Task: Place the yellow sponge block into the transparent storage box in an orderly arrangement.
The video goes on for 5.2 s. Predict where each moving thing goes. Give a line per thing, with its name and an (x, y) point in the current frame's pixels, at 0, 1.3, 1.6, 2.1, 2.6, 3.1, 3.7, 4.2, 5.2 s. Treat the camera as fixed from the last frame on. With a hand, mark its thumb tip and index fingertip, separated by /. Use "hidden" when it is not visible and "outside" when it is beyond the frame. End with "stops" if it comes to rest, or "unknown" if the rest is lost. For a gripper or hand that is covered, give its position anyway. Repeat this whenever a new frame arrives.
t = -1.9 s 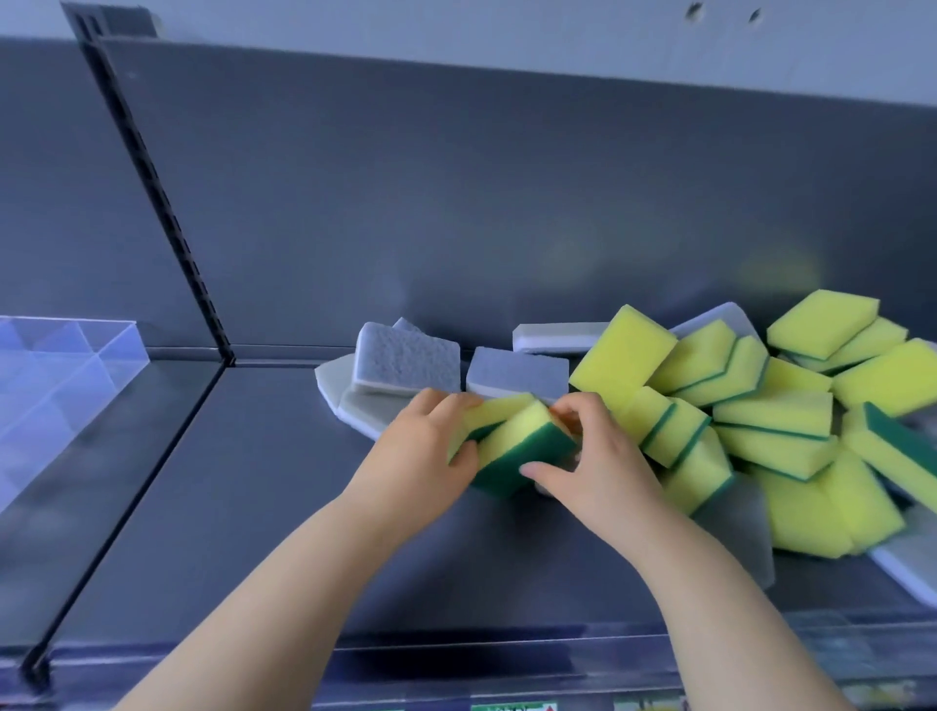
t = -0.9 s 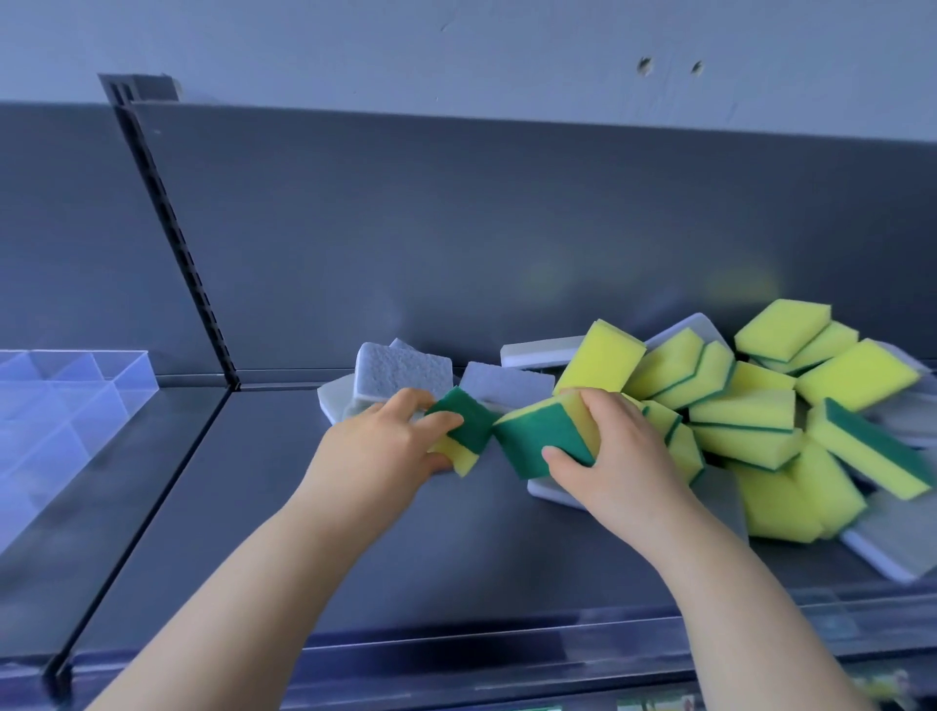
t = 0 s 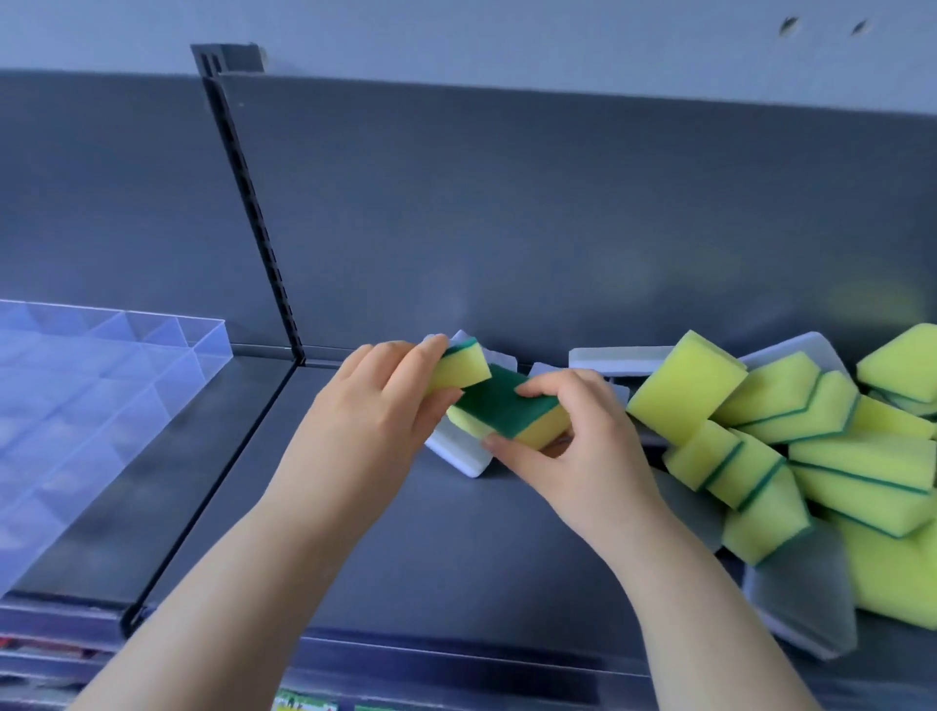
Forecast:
yellow sponge with green pad: (508, 409) outside outside outside outside outside outside outside outside
yellow sponge with green pad: (457, 367) outside outside outside outside outside outside outside outside
left hand: (445, 378)/(430, 337) outside outside outside outside outside outside outside outside
right hand: (479, 440)/(512, 389) outside outside outside outside outside outside outside outside

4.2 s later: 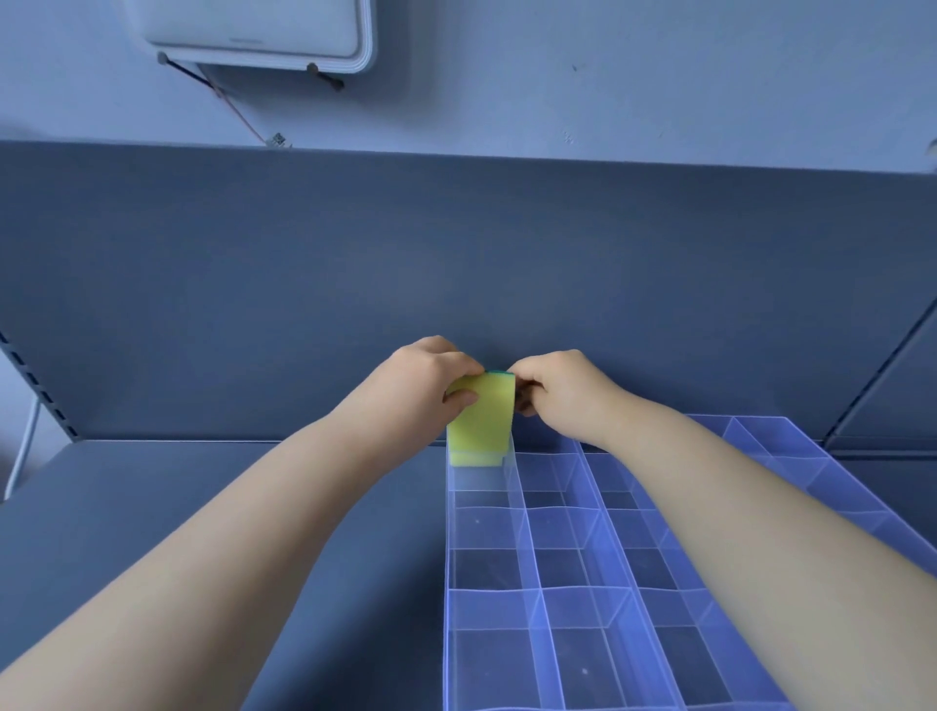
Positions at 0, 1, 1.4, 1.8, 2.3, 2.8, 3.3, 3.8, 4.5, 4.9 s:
yellow sponge with green pad: (479, 432) (482, 401) stops
yellow sponge with green pad: (480, 416) (499, 441) (466, 433) stops
left hand: (474, 385)/(484, 362) (489, 430)/(485, 442) (774, 564)/(746, 499) outside outside outside outside outside outside outside
right hand: (545, 386)/(508, 399) (528, 420)/(504, 417) (784, 538)/(740, 468) outside outside outside outside outside outside outside

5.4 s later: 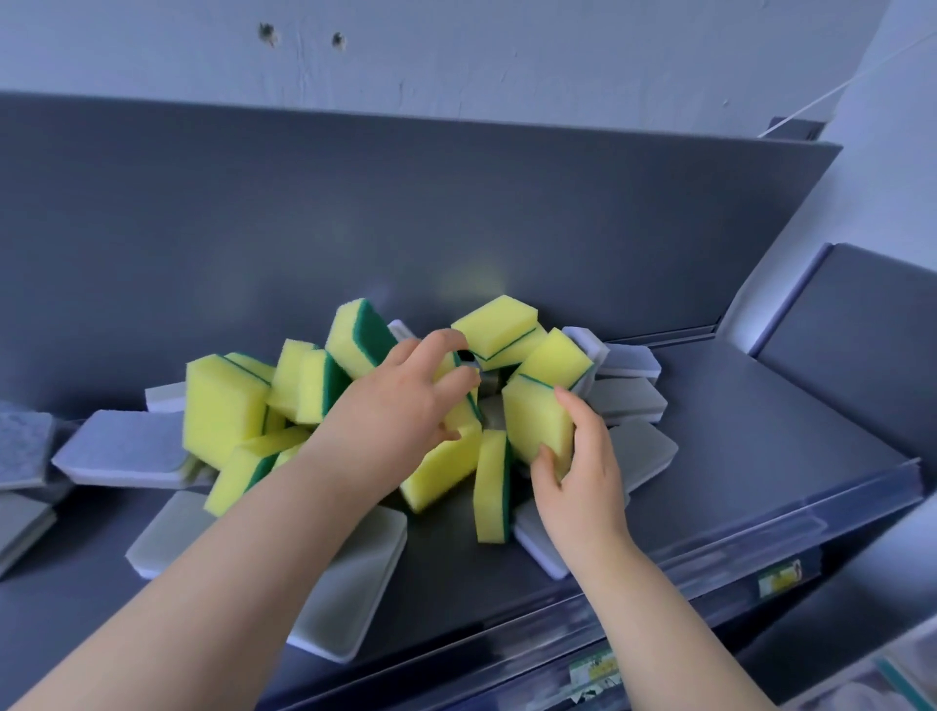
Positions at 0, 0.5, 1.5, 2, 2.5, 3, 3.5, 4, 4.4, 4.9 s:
yellow sponge with green pad: (537, 422) (537, 397) outside hidden hidden hidden hidden hidden outside outside
yellow sponge with green pad: (458, 396) (472, 371) hidden hidden hidden hidden hidden hidden hidden hidden
left hand: (442, 450)/(458, 390) (440, 388)/(457, 347) unknown
right hand: (545, 448)/(550, 388) (531, 416)/(568, 380) outside unknown

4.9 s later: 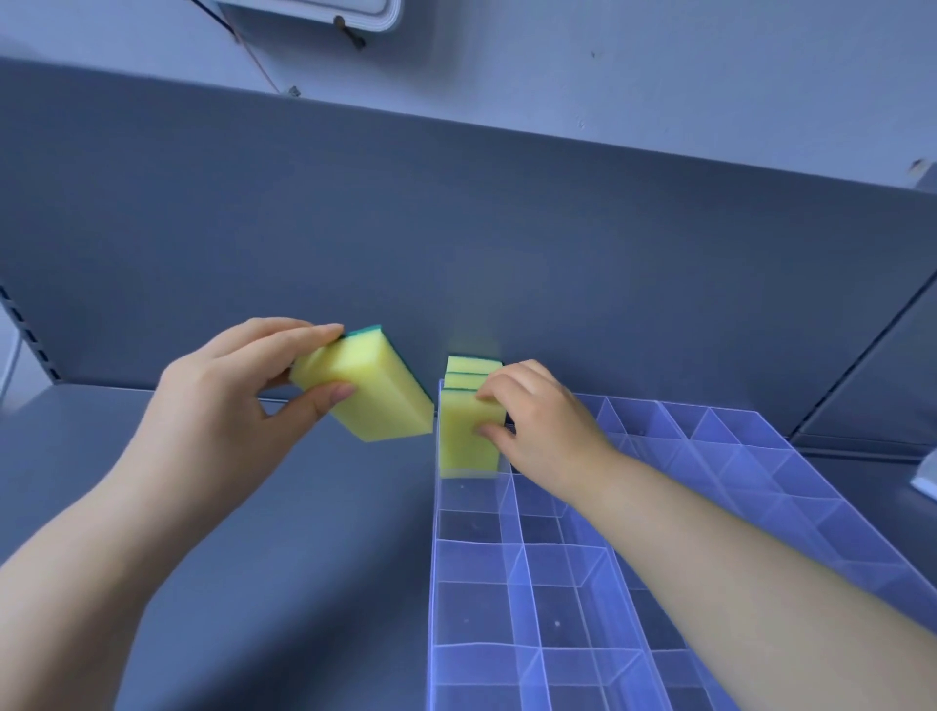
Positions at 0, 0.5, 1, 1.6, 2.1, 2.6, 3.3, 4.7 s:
yellow sponge with green pad: (470, 431) (471, 408) stops
yellow sponge with green pad: (363, 384) (468, 396) (473, 411) (477, 448) (480, 464) (483, 463) (459, 448) (459, 448)
left hand: (346, 387)/(343, 332) (454, 385)/(460, 340) (470, 397)/(472, 355) (485, 425)/(485, 402) (423, 463)/(462, 440) (442, 458)/(454, 453) outside outside
right hand: (483, 433)/(485, 404) (509, 405)/(485, 399) (511, 401)/(491, 405) (516, 392)/(480, 391) (536, 400)/(488, 400) (529, 419)/(495, 404) outside outside

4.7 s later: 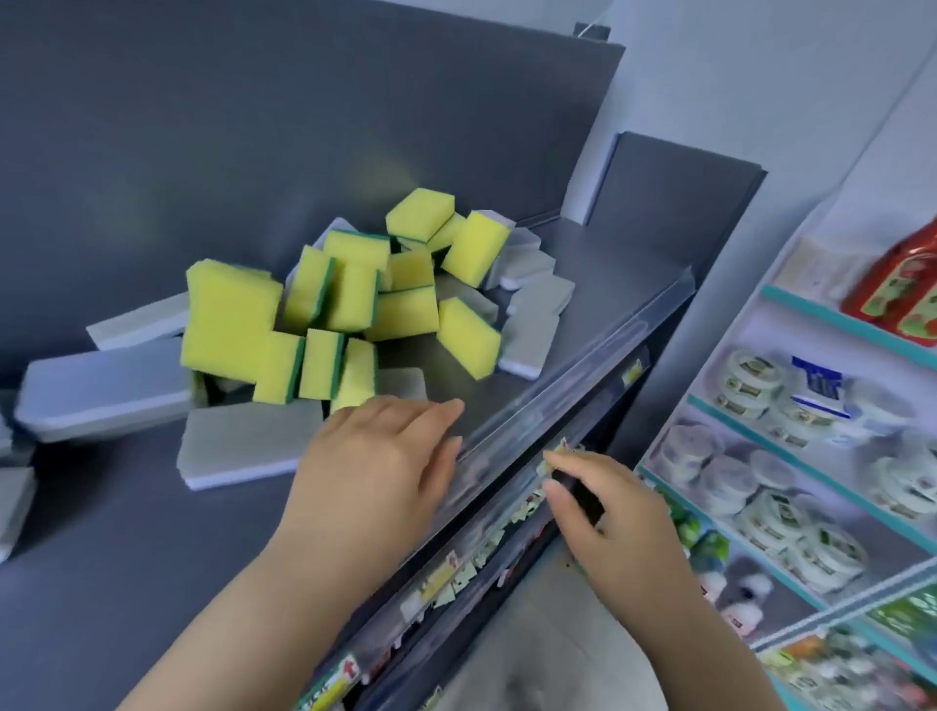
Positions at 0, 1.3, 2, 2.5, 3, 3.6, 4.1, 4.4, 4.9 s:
yellow sponge with green pad: (468, 337) (486, 301) (492, 301) (511, 263) (432, 307) hidden hidden hidden hidden
yellow sponge with green pad: (359, 255) (403, 236) (433, 212) (480, 223) (446, 325) hidden hidden hidden hidden
left hand: (446, 437)/(446, 414) (381, 275)/(358, 234) (394, 235)/(376, 200) (428, 294)/(424, 220) (404, 381)/(342, 327) unknown
right hand: (540, 482)/(531, 447) (508, 282)/(504, 247) (517, 297)/(521, 266) (530, 279)/(544, 236) (471, 281)/(445, 233) unknown

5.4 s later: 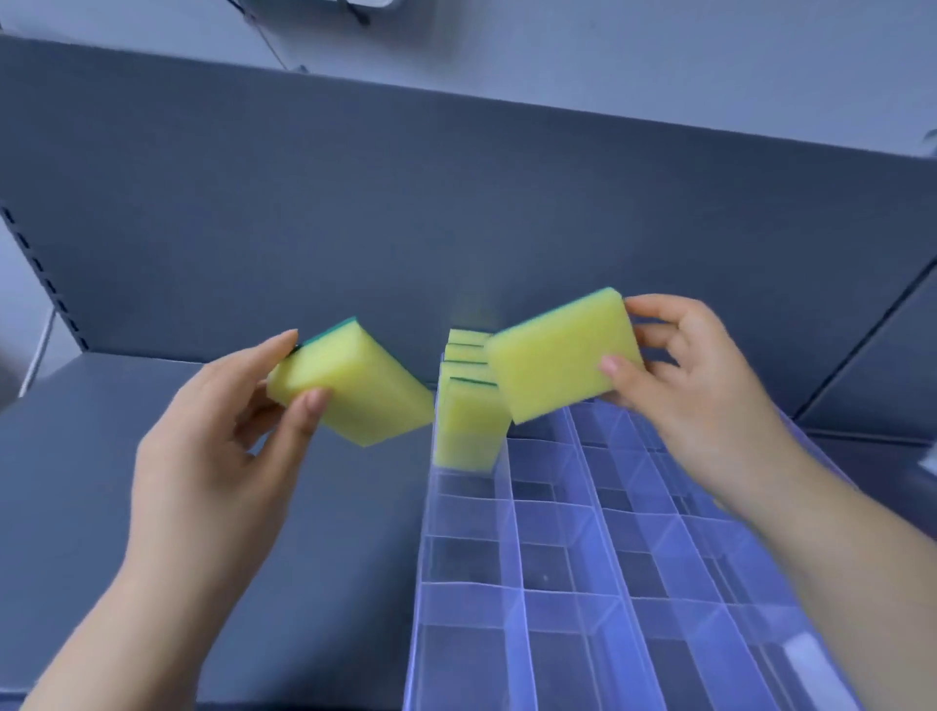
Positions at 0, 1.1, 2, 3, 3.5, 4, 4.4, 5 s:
yellow sponge with green pad: (471, 425) (471, 425) (471, 425) (463, 395) stops
yellow sponge with green pad: (565, 355) (435, 319) (444, 425) (454, 447) (454, 447) (454, 447) (454, 447) hidden
yellow sponge with green pad: (351, 383) (294, 393) (300, 411) (308, 417) (308, 415) (360, 403) (430, 410) (473, 446)
left hand: (330, 389)/(305, 332) (257, 405)/(258, 346) (262, 420)/(268, 356) (266, 425)/(269, 360) (274, 416)/(273, 357) (334, 409)/(332, 349) (413, 408)/(410, 347) (466, 442)/(469, 401)
right hand: (601, 356)/(616, 303) (510, 320)/(518, 278) (495, 409)/(472, 368) (511, 378)/(493, 377) (536, 378)/(492, 362) (532, 363)/(483, 341) (549, 374)/(497, 363) (513, 405)/(493, 388)

